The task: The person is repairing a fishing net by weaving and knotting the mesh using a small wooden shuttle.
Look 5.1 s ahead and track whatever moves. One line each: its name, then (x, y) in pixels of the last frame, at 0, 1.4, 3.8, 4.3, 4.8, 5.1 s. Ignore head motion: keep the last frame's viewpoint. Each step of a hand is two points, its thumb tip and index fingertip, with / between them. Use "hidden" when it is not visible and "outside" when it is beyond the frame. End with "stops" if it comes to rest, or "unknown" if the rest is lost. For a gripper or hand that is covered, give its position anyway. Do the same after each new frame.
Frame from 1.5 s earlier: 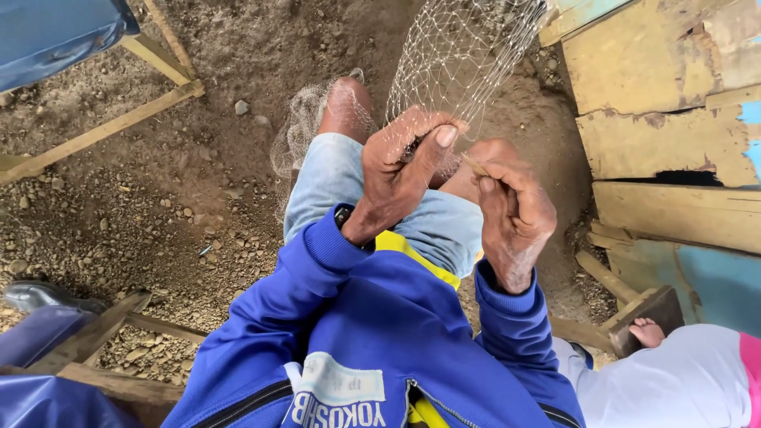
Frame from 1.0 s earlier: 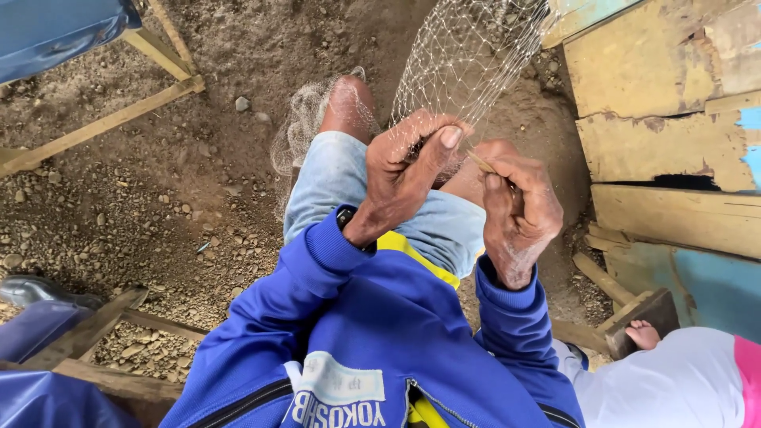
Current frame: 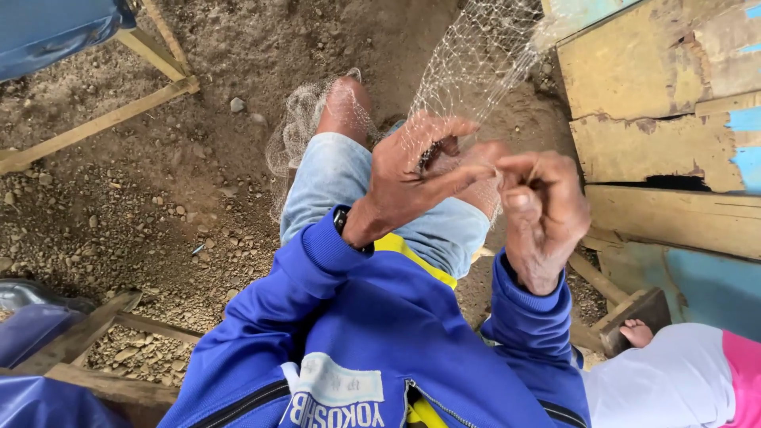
small wooden netting shuttle: (514, 181) (511, 151) hidden hidden (724, 109) (686, 199)
white mesh fishing net: (461, 74) (459, 76) (451, 74) (454, 77) (434, 68) (435, 63)
left hand: (481, 162)/(468, 125) (469, 142)/(468, 129) (460, 124)/(468, 116) (464, 137)/(466, 140) (441, 125)/(449, 120) (439, 115)/(445, 111)
right hand: (515, 189)/(503, 161) (515, 114)/(502, 120) unknown

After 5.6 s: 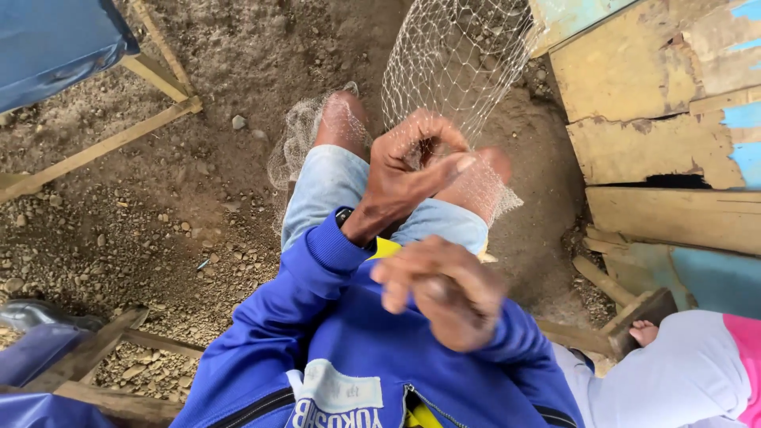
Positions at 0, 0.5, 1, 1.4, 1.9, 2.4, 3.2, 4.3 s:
small wooden netting shuttle: (410, 281) (506, 146) (482, 141) (462, 165) (636, 309) (705, 204) (571, 62) (689, 185)
white mesh fishing net: (446, 78) (432, 73) (440, 73) (449, 74) (443, 70) (434, 68) (414, 61) (407, 66)
left hand: (470, 158)/(459, 151) (439, 127)/(447, 136) (445, 122)/(453, 136) (452, 131)/(457, 141) (459, 137)/(463, 122) (448, 131)/(451, 122) (412, 117)/(422, 110) (407, 120)/(416, 121)
right hand: (429, 286)/(402, 259) (512, 155)/(505, 144) (490, 144)/(491, 129) (453, 217)/(457, 216) (689, 364)/(673, 318) outside (550, 46)/(540, 58) (742, 256)/outside

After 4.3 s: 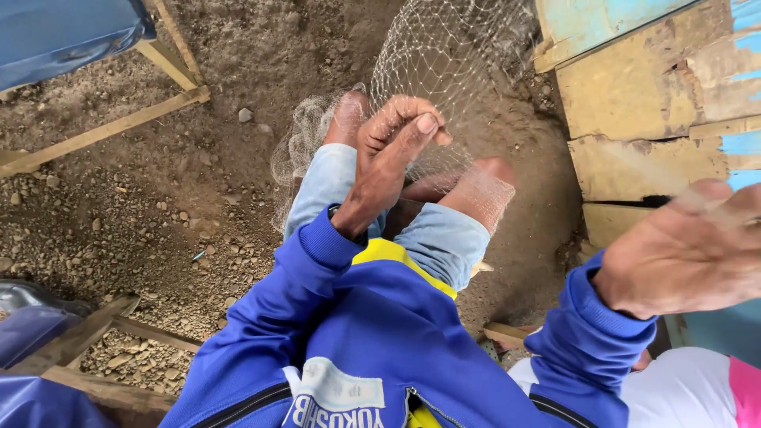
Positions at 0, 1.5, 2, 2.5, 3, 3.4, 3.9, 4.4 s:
small wooden netting shuttle: (702, 200) hidden (345, 290) (526, 133) (510, 130) (500, 136) (474, 306) (542, 204)
white mesh fishing net: (434, 67) (461, 98) (450, 88) (458, 72) (458, 72) (471, 73) (470, 74) (473, 95)
left hand: (430, 120)/(438, 121) (470, 170)/(477, 162) (464, 157)/(466, 159) (471, 130)/(464, 135) (473, 135)/(468, 130) (490, 144)/(483, 143) (490, 140)/(485, 144) (472, 163)/(476, 158)
right hand: (751, 271)/outside (426, 334)/(409, 323) (350, 306)/(341, 277) (521, 132)/(522, 129) (507, 126)/(505, 118) (502, 132)/(508, 116) (469, 336)/(481, 337) (579, 206)/(570, 190)

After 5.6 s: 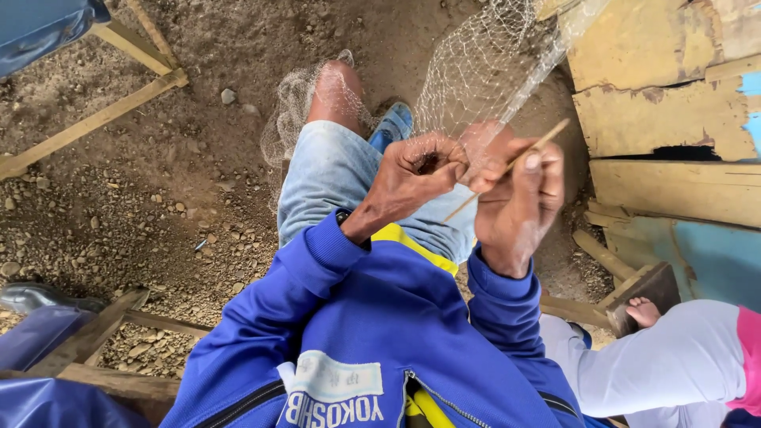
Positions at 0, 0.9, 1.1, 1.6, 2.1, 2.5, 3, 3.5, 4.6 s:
small wooden netting shuttle: (507, 169) (349, 306) (304, 300) (294, 249) (563, 103) (546, 98) (458, 209) (523, 183) (463, 204)
white mesh fishing net: (478, 88) (479, 76) (476, 74) (477, 64) (465, 43) (464, 42) (471, 42) (490, 66) (451, 60)
left hand: (466, 168)/(467, 164) (471, 159)/(481, 156) (476, 164)/(478, 158) (418, 135)/(372, 43) (484, 126)/(476, 128) (481, 122)/(474, 127) (489, 121)/(485, 120) (496, 146)/(500, 145) (452, 122)/(463, 115)
right hand: (539, 156)/(527, 142) (327, 332)/(320, 307) (258, 327)/(268, 312) (234, 293)/(238, 274) (531, 104)/(542, 97) (531, 93)/(528, 89) (449, 247)/(470, 256) (562, 172)/(542, 169) (460, 177)/(460, 167)

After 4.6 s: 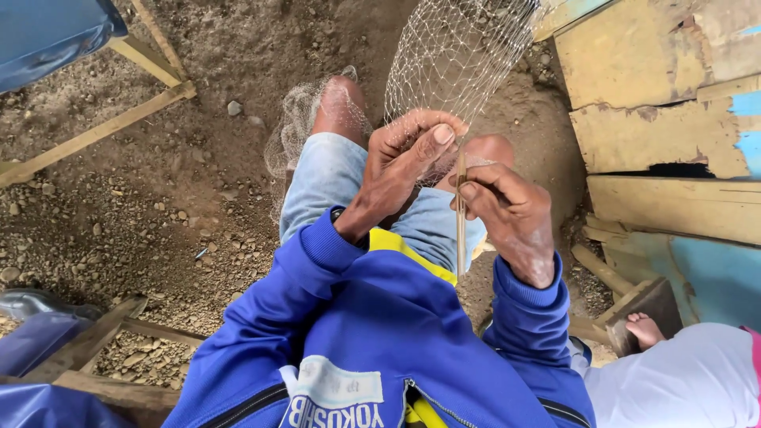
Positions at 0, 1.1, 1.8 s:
small wooden netting shuttle: (461, 212) (694, 171) (469, 231)
white mesh fishing net: (449, 74) (453, 80) (467, 79)
left hand: (450, 132)/(461, 126) (457, 155)/(459, 148) (465, 155)/(470, 150)
right hand: (459, 185)/(458, 175) outside (487, 228)/(480, 216)

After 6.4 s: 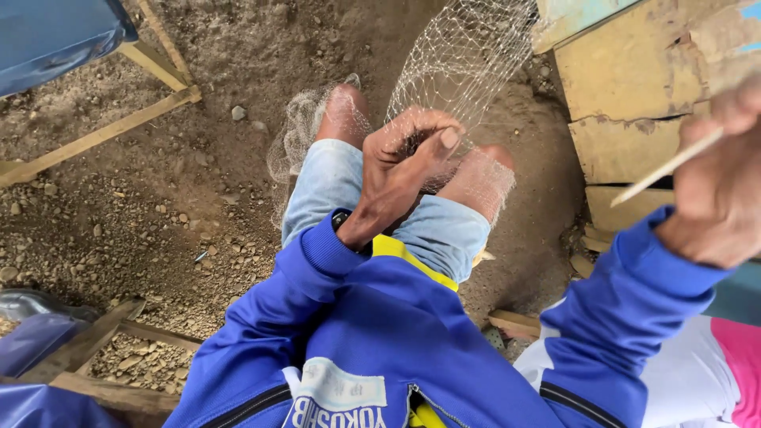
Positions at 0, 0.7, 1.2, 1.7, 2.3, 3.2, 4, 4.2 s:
small wooden netting shuttle: (702, 145) (397, 236) (519, 188) (494, 154) (499, 152) (499, 147) (464, 241) (501, 250)
white mesh fishing net: (452, 74) (479, 74) (466, 71) (476, 74) (483, 79) (488, 80) (479, 68) (474, 66)
left hand: (454, 135)/(459, 135) (478, 172)/(472, 153) (461, 138)/(472, 142) (472, 137)/(480, 147) (481, 141)/(483, 157) (487, 136)/(485, 159) (482, 126)/(463, 153) (479, 126)/(478, 139)
right hand: outside (397, 242)/(394, 220) (522, 182)/(519, 176) (487, 157)/(496, 151) (507, 155)/(513, 148) (512, 148)/(516, 138) (454, 300)/(440, 321) (479, 314)/(475, 322)

